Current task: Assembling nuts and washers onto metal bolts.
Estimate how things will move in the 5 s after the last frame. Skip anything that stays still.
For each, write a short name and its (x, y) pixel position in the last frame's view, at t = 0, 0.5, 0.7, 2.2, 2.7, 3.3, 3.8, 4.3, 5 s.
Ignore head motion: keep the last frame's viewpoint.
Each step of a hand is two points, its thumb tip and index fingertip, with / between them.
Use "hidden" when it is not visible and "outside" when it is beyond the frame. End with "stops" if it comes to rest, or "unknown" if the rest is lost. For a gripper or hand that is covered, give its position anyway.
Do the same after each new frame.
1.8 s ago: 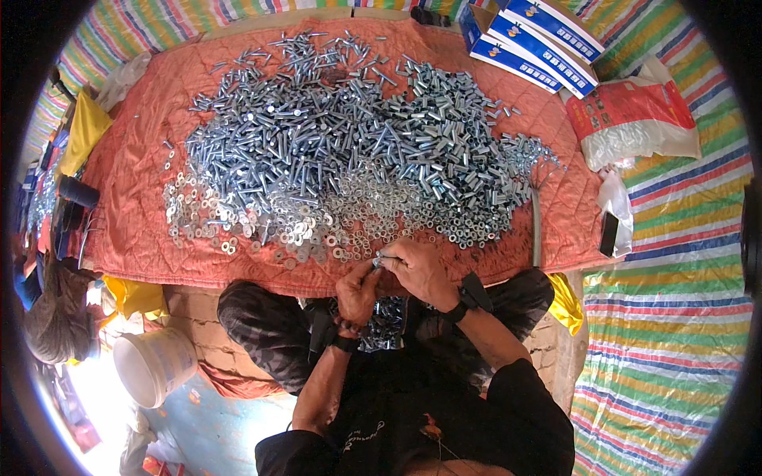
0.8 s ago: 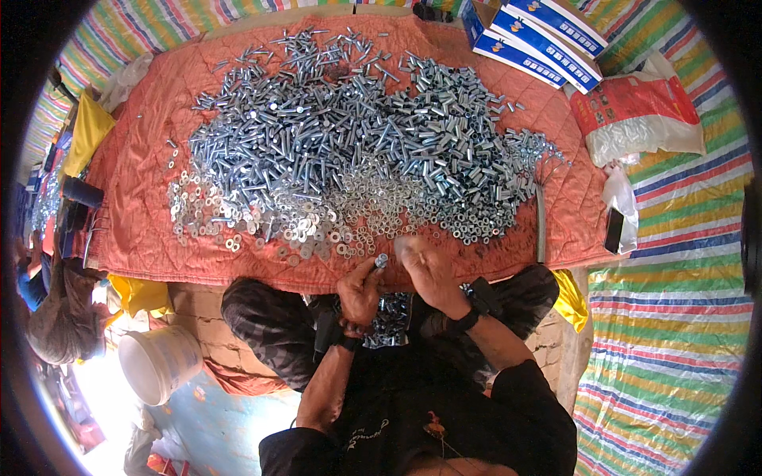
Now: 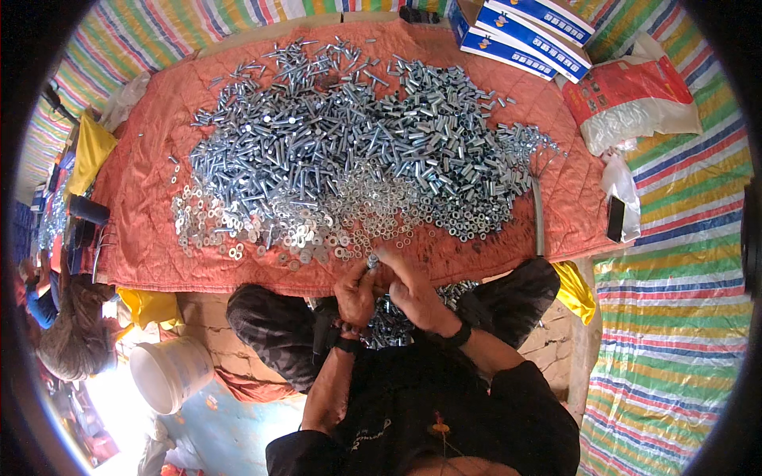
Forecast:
steel bolt: hidden hidden hidden (362, 240) (373, 257) (384, 273) (350, 267) (331, 266) (330, 265)
metal sleeve: hidden hidden hidden (395, 238) (391, 254) (390, 272) hidden hidden hidden
left hand: (371, 269)/(375, 259) (380, 277)/(381, 267) (354, 268)/(352, 256) (360, 239)/(356, 222) (365, 257)/(373, 251) (379, 279)/(393, 276) (351, 274)/(358, 270) (334, 272)/(345, 274) (334, 271)/(343, 274)
right hand: (392, 286)/(384, 250) (410, 254)/(402, 235) (420, 216)/(420, 209) (400, 242)/(396, 233) (397, 260)/(400, 250) (391, 278)/(391, 267) (357, 243)/(359, 235) (365, 241)/(368, 237) (367, 249)/(364, 244)

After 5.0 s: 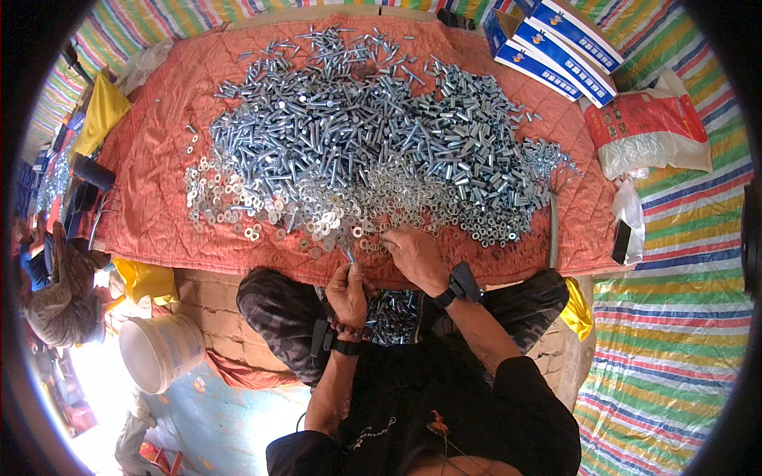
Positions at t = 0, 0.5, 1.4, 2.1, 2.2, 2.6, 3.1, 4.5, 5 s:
steel bolt: (351, 257) (354, 256) (381, 263) (405, 260) (408, 259) (412, 264) (422, 276) (412, 257) (416, 257)
flat metal washer: hidden (382, 243) (384, 261) (407, 258) (411, 257) hidden hidden hidden hidden
steel hex nut: hidden hidden hidden hidden (450, 226) (420, 262) (427, 274) (416, 253) (418, 254)
left hand: (355, 264)/(363, 267) (358, 264)/(364, 265) (379, 269)/(377, 257) (402, 267)/(400, 259) (407, 265)/(404, 258) (406, 273)/(408, 263) (413, 277)/(417, 267) (413, 264)/(413, 258) (416, 265)/(418, 258)
right hand: (389, 245)/(386, 239) (389, 254)/(384, 242) (406, 251)/(407, 252) (451, 226)/(453, 219) (451, 230)/(451, 223) (425, 266)/(424, 258) (426, 281)/(434, 271) (444, 300)/(470, 249) (435, 293)/(442, 250)

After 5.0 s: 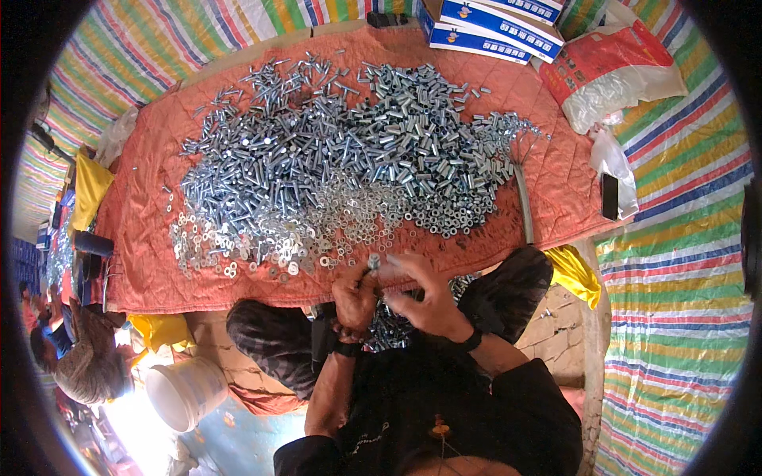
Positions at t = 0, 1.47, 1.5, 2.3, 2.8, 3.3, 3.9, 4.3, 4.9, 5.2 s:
steel bolt: hidden hidden hidden hidden hidden (360, 218) (364, 246) (376, 272) (369, 278) (340, 285)
metal sleeve: hidden hidden hidden hidden hidden (387, 200) (383, 244) (382, 269) hidden hidden
left hand: (373, 272)/(375, 264) (350, 195)/(348, 193) (350, 197)/(347, 195) (350, 200)/(348, 201) (350, 203)/(348, 205) (365, 222)/(368, 217) (355, 247)/(350, 230) (367, 275)/(376, 269) (368, 282)/(372, 275) (340, 292)/(343, 284)
right hand: (389, 296)/(388, 253) (389, 194)/(391, 190) (387, 195)/(389, 190) (385, 190)/(395, 184) (385, 187)/(398, 183) (392, 201)/(387, 191) (390, 248)/(388, 234) (385, 269)/(387, 264) (383, 248)/(384, 253) (337, 260)/(338, 253)

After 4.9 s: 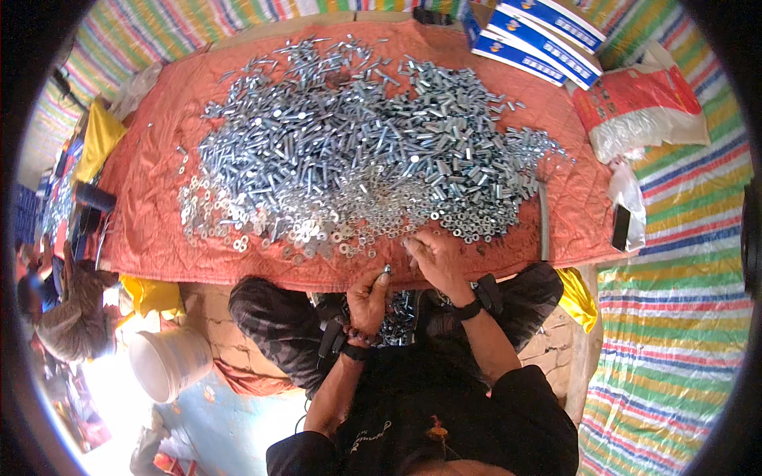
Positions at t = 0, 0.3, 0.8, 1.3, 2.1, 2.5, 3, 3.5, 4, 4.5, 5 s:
steel bolt: (386, 271) (354, 275) (337, 272) (374, 263) (387, 262) (386, 258) (388, 253) (388, 252) (390, 252) (393, 261) (399, 269)
flat metal washer: hidden hidden (352, 245) (380, 256) (388, 260) (388, 257) (388, 253) (388, 252) (390, 252) hidden hidden
steel hex nut: hidden hidden hidden hidden hidden hidden hidden (432, 222) (419, 235) (402, 255) (403, 265)
left hand: (385, 275)/(388, 269) (354, 282)/(358, 274) (337, 278)/(345, 276) (370, 272)/(368, 265) (383, 270)/(381, 262) (384, 265)/(384, 259) (385, 262)/(383, 259) (386, 261)/(384, 259) (385, 261)/(385, 258) (390, 269)/(393, 264) (396, 276)/(401, 272)
right hand: (405, 244)/(404, 249) (355, 249)/(357, 242) (355, 248)/(360, 240) (386, 251)/(388, 257) (416, 234)/(419, 236) (422, 211)/(426, 198) (429, 212)/(431, 205) (433, 224)/(437, 220) (420, 238)/(418, 238) (406, 263)/(408, 255) (407, 269)/(409, 264)

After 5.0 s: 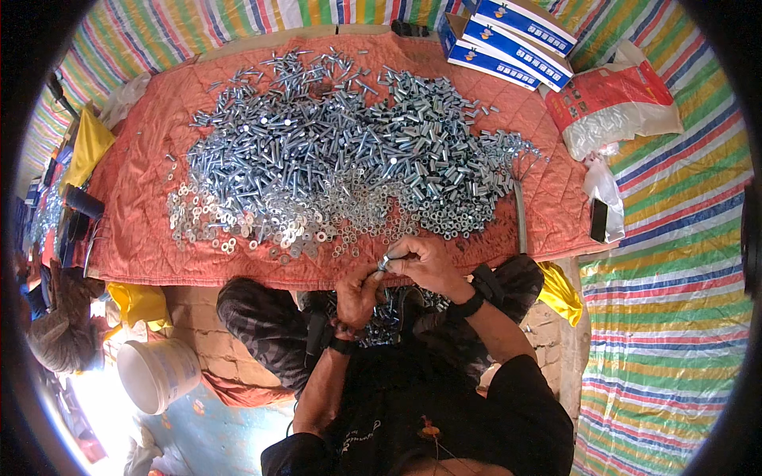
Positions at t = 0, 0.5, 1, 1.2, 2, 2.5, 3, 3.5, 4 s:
steel bolt: hidden hidden hidden hidden hidden (349, 203) (378, 238) (376, 249) (376, 260)
metal sleeve: hidden hidden hidden hidden hidden (407, 213) (405, 221) (389, 246) (381, 254)
left hand: (380, 273)/(384, 268) (381, 277)/(382, 269) (375, 268)/(375, 259) (372, 266)/(372, 258) (339, 204)/(342, 198) (347, 208)/(346, 201) (374, 247)/(375, 239) (366, 260)/(367, 248) (371, 272)/(371, 262)
right hand: (390, 265)/(391, 260) (390, 273)/(392, 259) (411, 259)/(402, 236) (415, 278)/(399, 252) (409, 206)/(418, 200) (412, 212)/(404, 202) (413, 223)/(406, 206) (395, 251)/(386, 240) (392, 245)/(390, 238)

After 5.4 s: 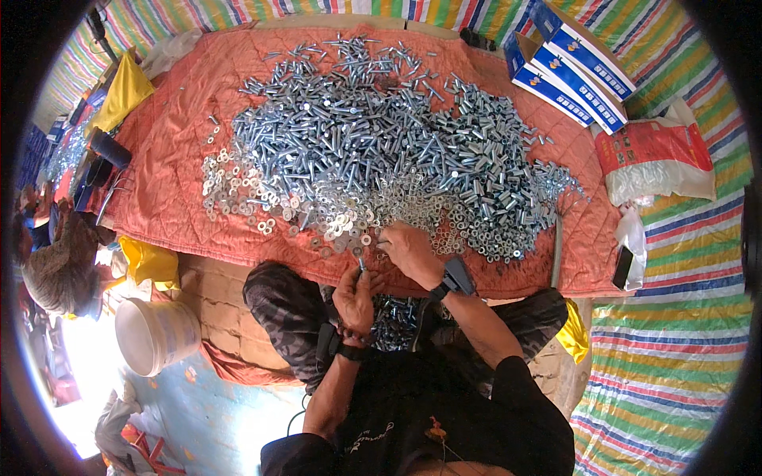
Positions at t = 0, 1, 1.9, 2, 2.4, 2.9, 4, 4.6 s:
steel bolt: (361, 263) (363, 264) (395, 273) (398, 271) (412, 273) (411, 274) (422, 281) (420, 271)
flat metal washer: hidden (369, 241) (397, 271) (402, 269) (412, 272) (412, 273) hidden hidden
left hand: (363, 273)/(367, 267) (365, 274)/(367, 264) (390, 280)/(391, 267) (394, 279)/(394, 267) (407, 279)/(412, 268) (408, 279)/(411, 270) (420, 290)/(426, 282) (416, 277)/(423, 270)
right hand: (381, 246)/(386, 240) (376, 247)/(378, 245) (403, 265)/(404, 266) (406, 267)/(406, 266) (427, 266)/(428, 265) (444, 222)/(451, 219) (433, 282)/(437, 272) (447, 310)/(444, 269)

